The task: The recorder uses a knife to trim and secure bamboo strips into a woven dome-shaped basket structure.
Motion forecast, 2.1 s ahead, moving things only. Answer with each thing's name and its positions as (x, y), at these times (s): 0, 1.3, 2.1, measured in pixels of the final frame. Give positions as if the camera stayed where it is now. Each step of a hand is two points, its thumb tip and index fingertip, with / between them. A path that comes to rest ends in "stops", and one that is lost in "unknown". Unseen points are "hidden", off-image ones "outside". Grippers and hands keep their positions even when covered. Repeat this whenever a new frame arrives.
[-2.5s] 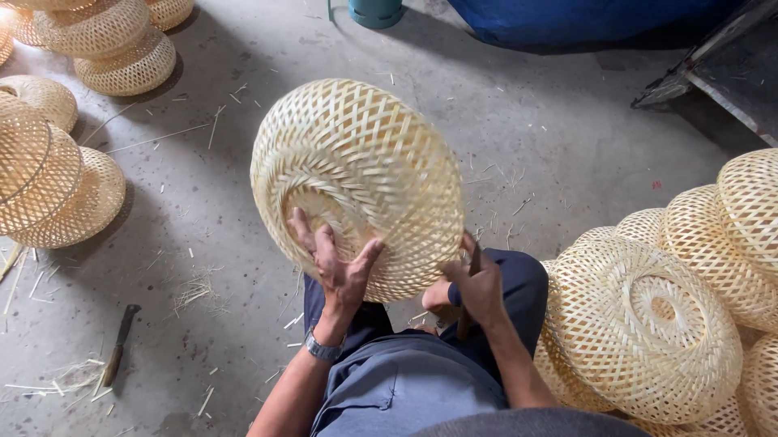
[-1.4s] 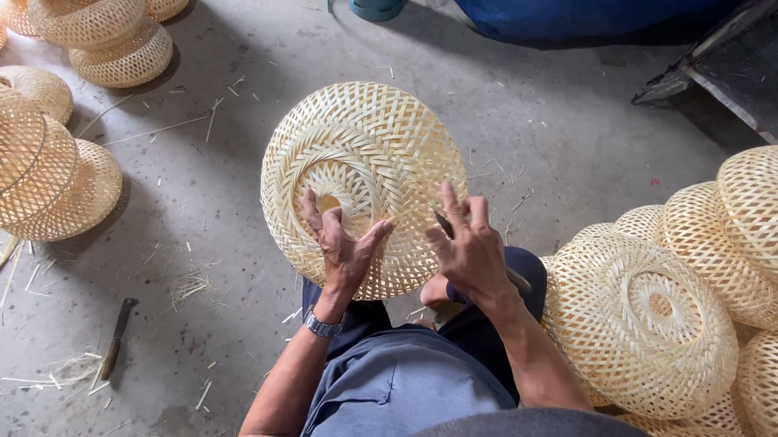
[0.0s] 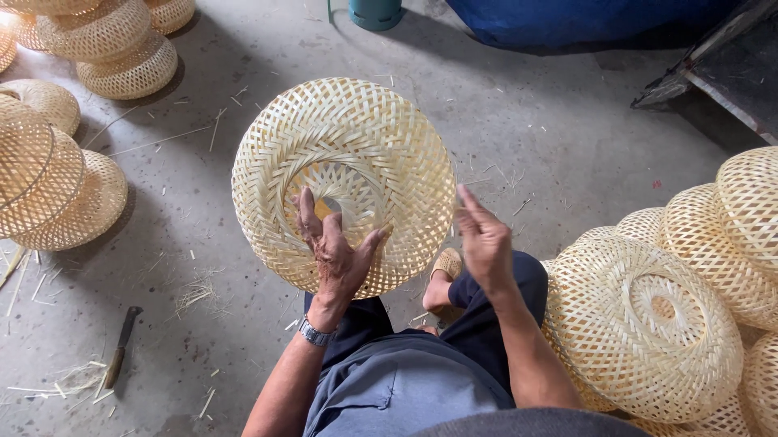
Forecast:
woven bamboo dome basket: (344, 186) (365, 180) (412, 210)
wooden-handled knife: hidden (505, 262) (510, 277)
left hand: (384, 235)/(343, 219) (400, 259)/(369, 232) (434, 269)/(409, 231)
right hand: (451, 215)/(453, 189) (450, 222)/(449, 190) (485, 259)/(505, 223)

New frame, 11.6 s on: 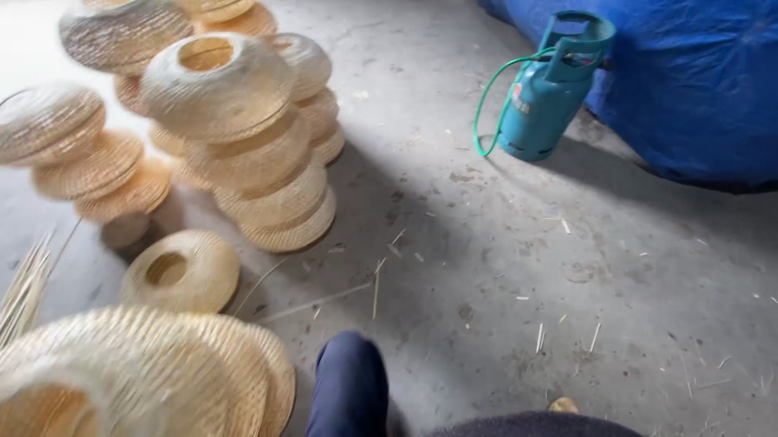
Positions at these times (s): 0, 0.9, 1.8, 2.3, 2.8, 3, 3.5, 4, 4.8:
woven bamboo dome basket: (107, 379) (107, 379) (312, 316) (426, 281) (452, 297) (442, 288) (432, 264) (423, 280) (412, 271)
wooden-handled knife: hidden (481, 395) (473, 414) outside outside outside (555, 419) (571, 414) (551, 398)
left hand: (359, 419)/(350, 425) (235, 399)/(157, 376) unknown
right hand: (450, 406)/(452, 415) (467, 383)/(471, 401) (465, 351)/(457, 357) (520, 405)/(520, 356) (528, 398)/(539, 346) (510, 390)/(523, 338) (538, 364)/(534, 334) (548, 383)/(561, 340) (502, 360)/(515, 310)

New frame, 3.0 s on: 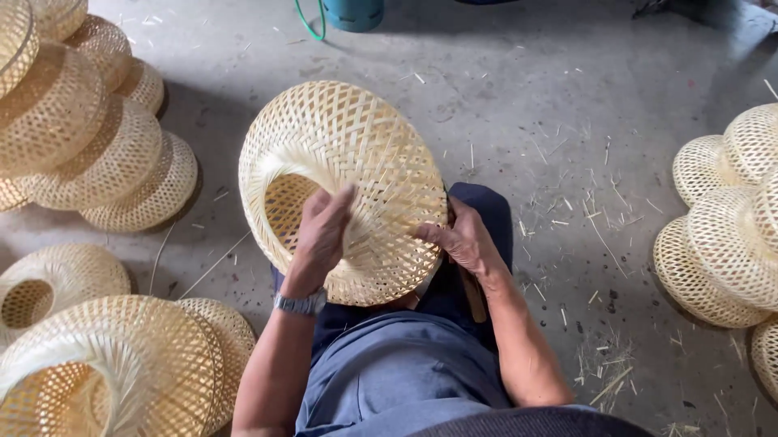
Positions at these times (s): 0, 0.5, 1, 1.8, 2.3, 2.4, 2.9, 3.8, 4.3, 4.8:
woven bamboo dome basket: (343, 192) (325, 176) (322, 190) (307, 186) (320, 197) (321, 201) (314, 195) (338, 209) (323, 180) (287, 177)
wooden-handled knife: (468, 277) (462, 240) (464, 221) (446, 216) (501, 222) (525, 219) (507, 215) (501, 213) (504, 193) (438, 216)
left hand: (342, 191)/(349, 194) (311, 156)/(300, 186) (312, 153)/(312, 175) (299, 158)/(290, 190) (313, 162)/(297, 191) (313, 162)/(297, 192) (325, 160)/(336, 165) (346, 172)/(345, 185) (324, 154)/(328, 144) (328, 160)/(310, 153)
right hand: (420, 232)/(421, 198) (433, 203)/(427, 191) (440, 207)/(439, 175) (403, 210)/(393, 163) (434, 210)/(414, 181) (452, 191)/(441, 159) (424, 232)/(396, 186) (438, 209)/(410, 195) (484, 181)/(486, 149) (405, 207)/(413, 151)

